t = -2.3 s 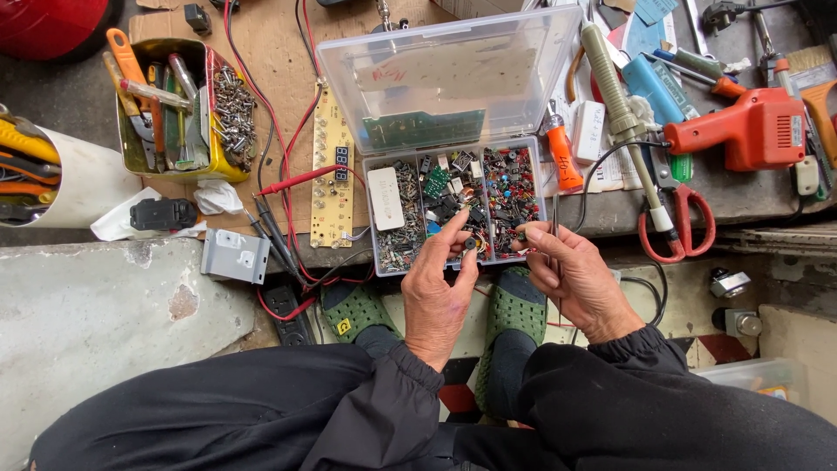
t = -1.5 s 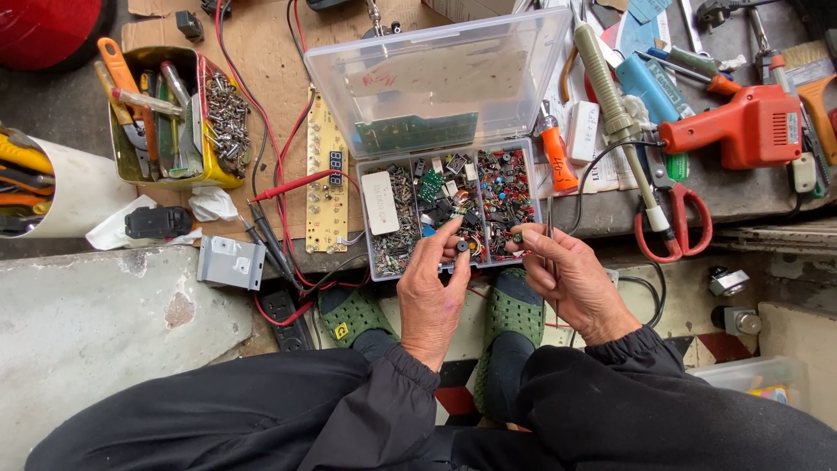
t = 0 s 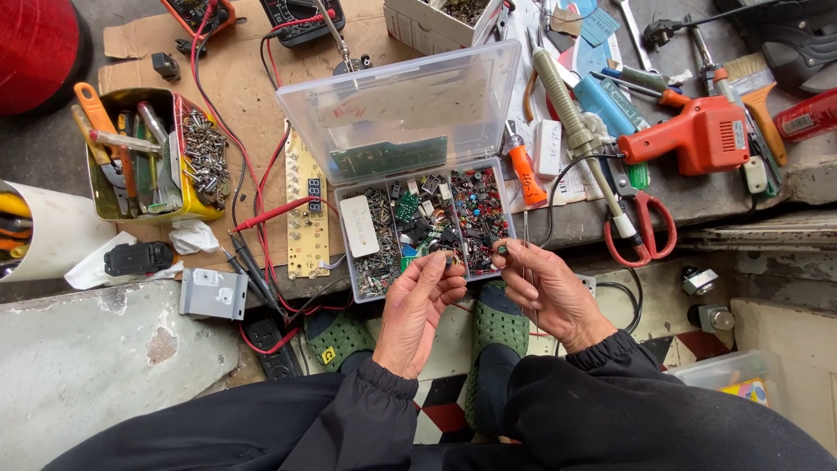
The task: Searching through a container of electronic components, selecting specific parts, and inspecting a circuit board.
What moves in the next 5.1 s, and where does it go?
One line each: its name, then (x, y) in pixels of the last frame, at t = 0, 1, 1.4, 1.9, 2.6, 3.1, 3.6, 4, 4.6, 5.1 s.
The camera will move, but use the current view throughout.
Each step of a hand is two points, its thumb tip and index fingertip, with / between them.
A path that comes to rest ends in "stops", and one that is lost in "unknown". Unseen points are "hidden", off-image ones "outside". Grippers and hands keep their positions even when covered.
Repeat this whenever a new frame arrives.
metal tweezers: (528, 251) (521, 248) (521, 246) (517, 248) (518, 251) (526, 247) (543, 241) (545, 240) (563, 218) (550, 222)
small round green-black component: (502, 250) (488, 248) (488, 249) (484, 250) (485, 252) (496, 245) (512, 235) (515, 234) (527, 213) (515, 215)
small round black component: (449, 259) (477, 244) (477, 244) (476, 245) (478, 247) hidden hidden hidden hidden hidden
left hand: (438, 258)/(448, 254) (469, 244)/(473, 239) (469, 243)/(472, 251) (469, 240)/(470, 254) (472, 242)/(472, 256) (461, 239)/(461, 244) (472, 176)/(467, 166) (480, 177)/(473, 168) (494, 176)/(487, 197) (504, 206)/(495, 227)
right hand: (512, 240)/(496, 241) (500, 245)/(495, 246) (499, 243)/(495, 244) (497, 246)/(492, 246) (496, 246)/(491, 246) (504, 241)/(499, 240) (521, 231)/(517, 230) (526, 235)/(520, 234) (538, 213)/(530, 212) (529, 210)/(521, 210)

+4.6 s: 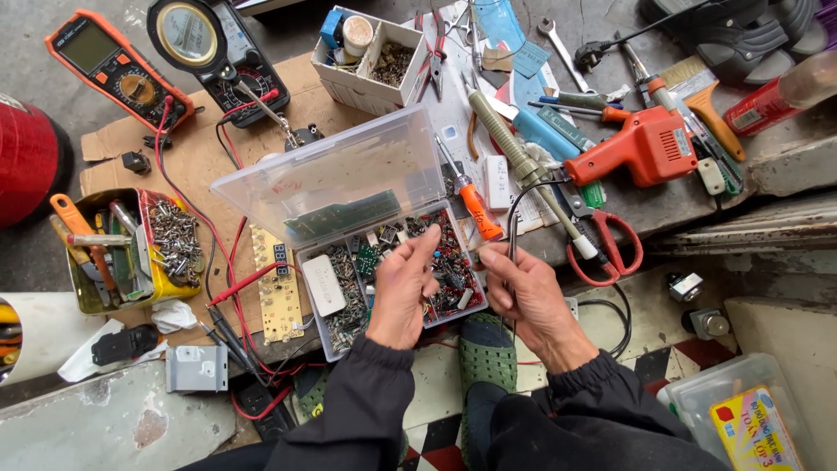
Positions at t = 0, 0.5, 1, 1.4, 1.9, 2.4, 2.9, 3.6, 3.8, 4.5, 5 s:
metal tweezers: (513, 255) (489, 291) (477, 302) (474, 300) (471, 301) (473, 299) (472, 291) (482, 271) (497, 283) (694, 433) outside
small round green-black component: (477, 255) (461, 262) (459, 266) (458, 267) (457, 268) (458, 267) (461, 265) (472, 266) (484, 266) (653, 204) (254, 380)
left hand: (435, 227)/(436, 246) (445, 258)/(443, 278) (443, 262)/(442, 277) (442, 265)/(440, 278) (441, 266)/(440, 279) (441, 268)/(441, 279) (438, 258)/(439, 276) (411, 209)/(426, 209) (404, 274)/(414, 244) (357, 385)/(363, 349) (248, 389)/(275, 360)
right hand: (487, 254)/(482, 253) (473, 256)/(468, 255) (471, 262)/(466, 260) (468, 263)/(465, 263) (466, 264)/(464, 265) (467, 264)/(463, 264) (473, 256)/(461, 255) (482, 258)/(472, 258) (495, 259)/(485, 258) (683, 203)/(670, 175) (263, 413)/(243, 393)

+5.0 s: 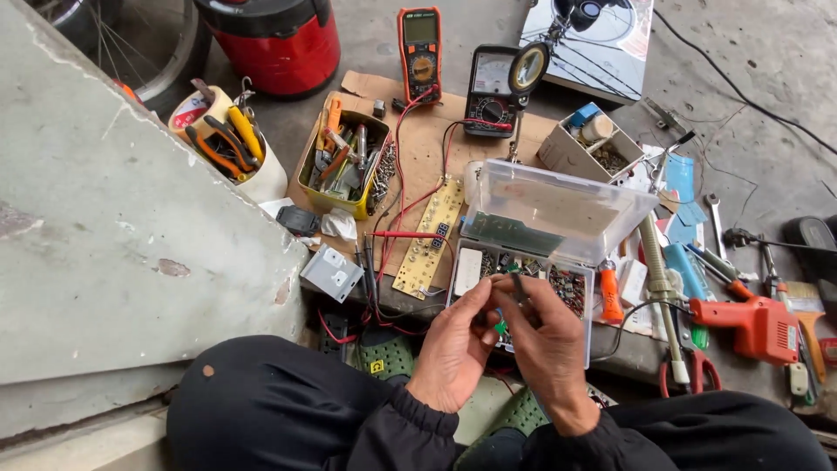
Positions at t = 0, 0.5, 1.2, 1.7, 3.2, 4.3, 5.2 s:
metal tweezers: (521, 290) (481, 253) (490, 261) stops
red multimeter probe: (405, 234) (405, 234) (405, 234) (405, 234) (482, 183) (370, 332) (381, 361)
black multimeter probe: (369, 264) (369, 264) (369, 264) (375, 257) hidden (366, 322) (442, 332)
small round green-black component: (494, 281) (342, 229) (240, 207) (245, 199) (248, 204) (295, 243) (357, 261)
small round black component: hidden (347, 258) (246, 241) (246, 243) (251, 246) (290, 285) (346, 297)
left hand: (481, 285)/(501, 280) (326, 230)/(347, 219) (219, 210)/(239, 195) (225, 204)/(249, 189) (227, 212)/(249, 200) (275, 250)/(290, 236) (343, 266)/(356, 250)
right hand: (493, 304)/(494, 282) (475, 262)/(483, 253) (371, 276)/(378, 249) (372, 279)/(373, 274) (467, 210)/(463, 199) (379, 344)/(377, 330) (397, 368)/(400, 363)

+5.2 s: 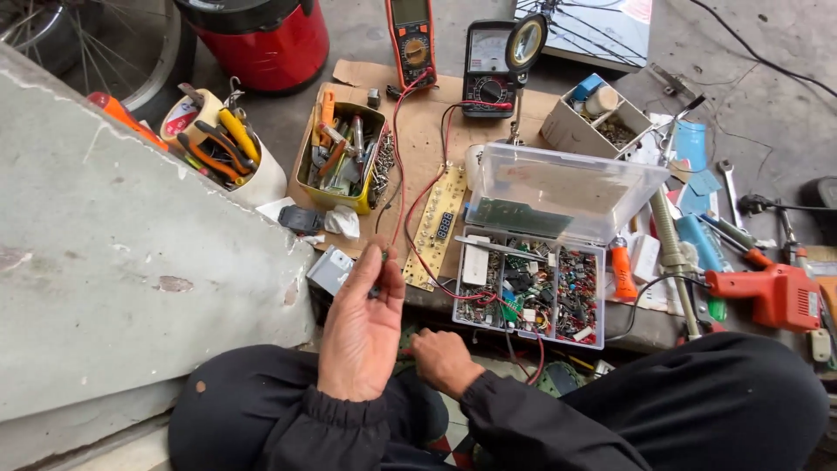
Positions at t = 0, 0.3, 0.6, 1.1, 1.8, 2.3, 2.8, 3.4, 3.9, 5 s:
red multimeter probe: (408, 351) (518, 330) (518, 310) (508, 314) (508, 314) (507, 313) (505, 314) (505, 313) (500, 315) (512, 321)
black multimeter probe: (467, 317) (506, 319) (498, 289) (487, 293) (483, 293) (484, 294) (484, 294) (485, 295) (485, 300) (491, 307)
small round green-black component: (383, 254) (433, 252) (448, 254) (461, 260) (466, 261) (467, 260) (467, 261) (465, 260) (469, 263) (483, 272)
left hand: (370, 260)/(380, 244) (419, 261)/(425, 246) (435, 263)/(442, 243) (452, 270)/(452, 245) (459, 272)/(462, 250) (463, 271)/(465, 249) (458, 272)/(461, 253) (458, 271)/(460, 253) (462, 272)/(464, 256) (483, 284)/(481, 265)
right hand: (424, 356)/(426, 351) (506, 345)/(503, 312) (502, 321)/(497, 287) (495, 328)/(488, 295) (493, 327)/(485, 295) (493, 328)/(483, 295) (493, 323)/(484, 293) (494, 325)/(485, 296) (490, 328)/(480, 302) (511, 300)/(494, 275)

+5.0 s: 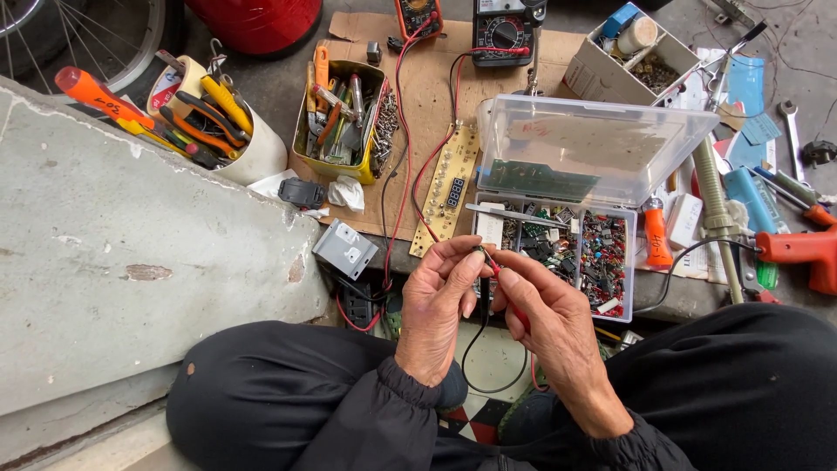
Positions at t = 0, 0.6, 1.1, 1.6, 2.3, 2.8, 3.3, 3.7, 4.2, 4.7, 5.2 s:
red multimeter probe: (511, 301) (493, 286) (511, 308) (516, 301) (595, 328) (616, 320) (563, 331) (562, 323) (538, 327) (534, 334) (532, 335)
black multimeter probe: (485, 288) (481, 290) (484, 294) (526, 303) (588, 317) (610, 310) (550, 316) (552, 302) (521, 306) (513, 310) (508, 310)
small round black component: hidden hidden hidden hidden hidden (558, 276) (496, 280) stops
left hand: (476, 263)/(477, 242) (473, 269)/(473, 252) (476, 268)/(477, 251) (469, 266)/(467, 252) (582, 245)/(584, 243) (552, 266)/(568, 250) (485, 270)/(492, 267) (473, 275)/(485, 263) (474, 278)/(481, 261) (479, 278)/(490, 265) (481, 281)/(490, 268)
right hand: (509, 280)/(491, 252) (500, 284)/(486, 260) (507, 283)/(497, 260) (518, 274)/(498, 261) (580, 322)/(574, 307) (607, 313)/(592, 304) (551, 331)/(534, 321) (549, 320)/(535, 311) (520, 330)/(507, 312) (518, 334)/(501, 323) (515, 335)/(497, 321)

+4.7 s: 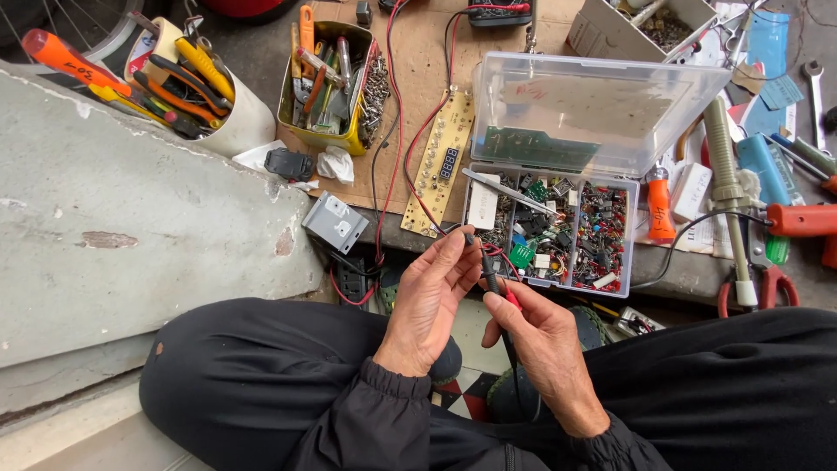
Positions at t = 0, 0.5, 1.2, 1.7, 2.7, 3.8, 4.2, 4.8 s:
red multimeter probe: (511, 300) (509, 301) (509, 301) (510, 300) (507, 284) (515, 282) (517, 282) (506, 279)
small round black component: (469, 238) (471, 240) (469, 242) (470, 241) (483, 251) (488, 235) (483, 233) (462, 231)
left hand: (454, 242)/(469, 230) (457, 245)/(470, 233) (461, 249)/(463, 235) (460, 249)/(460, 234) (475, 257)/(470, 244) (482, 244)/(480, 238) (479, 243)/(478, 237) (459, 238)/(457, 232)
right hand: (494, 300)/(479, 289) (491, 301)/(476, 287) (488, 303)/(477, 291) (491, 301)/(481, 286) (498, 269)/(483, 250) (511, 256)/(502, 239) (515, 256)/(505, 237) (489, 290)/(484, 269)

